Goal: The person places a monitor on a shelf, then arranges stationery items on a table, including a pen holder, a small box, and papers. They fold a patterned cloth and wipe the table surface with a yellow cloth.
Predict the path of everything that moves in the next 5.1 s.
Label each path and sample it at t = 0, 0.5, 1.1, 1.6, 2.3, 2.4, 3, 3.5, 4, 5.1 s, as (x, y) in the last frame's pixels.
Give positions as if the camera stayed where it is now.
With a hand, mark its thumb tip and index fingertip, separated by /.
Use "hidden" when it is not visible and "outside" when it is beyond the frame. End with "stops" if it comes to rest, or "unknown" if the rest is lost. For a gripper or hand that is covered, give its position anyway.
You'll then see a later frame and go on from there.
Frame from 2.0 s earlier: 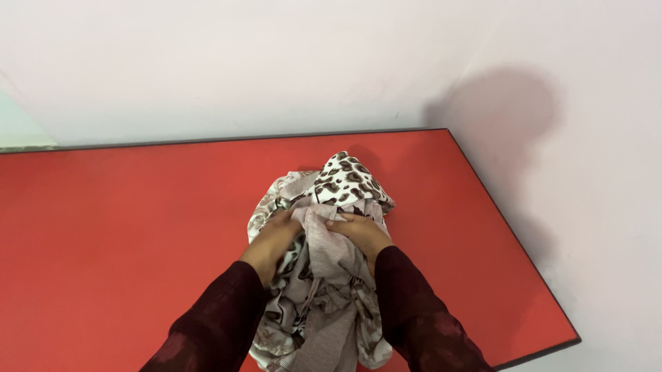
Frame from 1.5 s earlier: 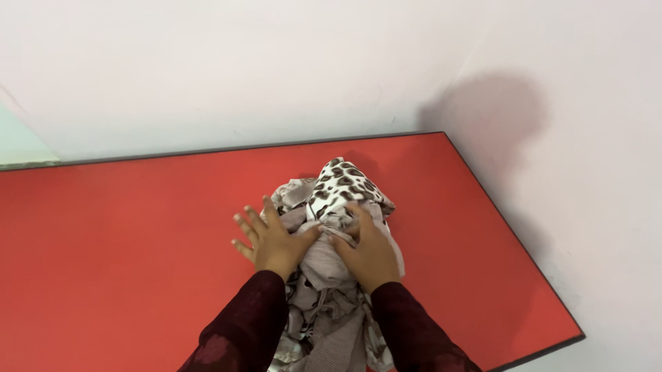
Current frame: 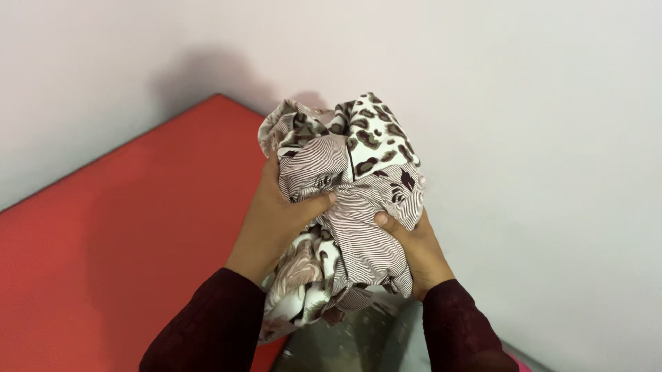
leopard-print and striped cloth: (339, 207) (469, 256) (548, 308) (578, 302) (570, 253) (560, 248) (494, 314) (494, 314) (494, 314) hidden
left hand: (332, 196)/(296, 150) (525, 266)/(482, 192) (634, 317)/(576, 227) (643, 294)/(603, 231) (628, 248)/(615, 204) (625, 241)/(607, 199) (610, 226)/(605, 211) (595, 227)/(596, 216) (579, 241)/(579, 230) (361, 242)/(359, 208)
right hand: (375, 215)/(399, 194) (553, 301)/(565, 277) outside outside (651, 276)/outside (635, 267)/outside (604, 250)/(592, 248) (607, 251)/(595, 248) (625, 249)/(607, 244) (441, 200)/(415, 201)

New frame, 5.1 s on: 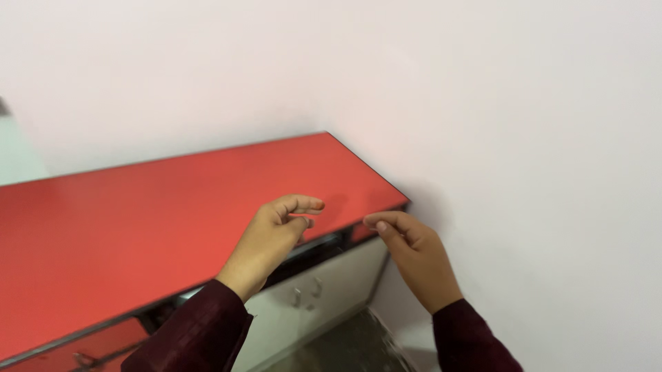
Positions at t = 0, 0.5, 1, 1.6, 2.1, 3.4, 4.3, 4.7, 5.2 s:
left hand: (302, 222)/(320, 207) (125, 166)/(151, 150) outside/(31, 108) outside outside outside outside outside outside
right hand: (382, 223)/(368, 221) (207, 166)/(198, 165) (122, 114)/(114, 119) (90, 53)/(80, 59) outside outside outside outside outside

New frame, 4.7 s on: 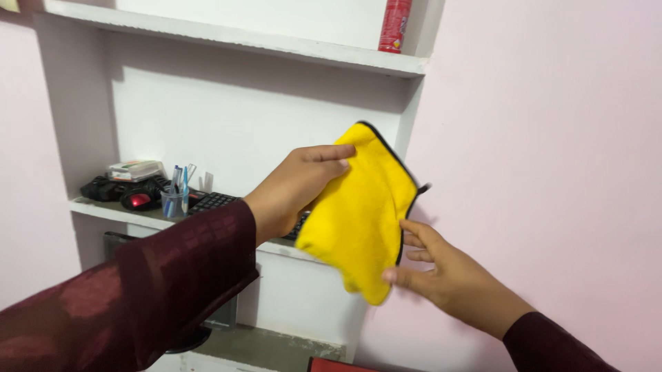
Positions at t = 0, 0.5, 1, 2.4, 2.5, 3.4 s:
yellow cloth with black trim: (359, 212) (507, 297) outside outside outside outside
left hand: (343, 164)/(356, 156) (520, 230)/(431, 202) outside/(432, 340) outside outside outside
right hand: (382, 273)/(398, 224) (553, 314)/(511, 290) (562, 364)/(532, 353) outside outside outside

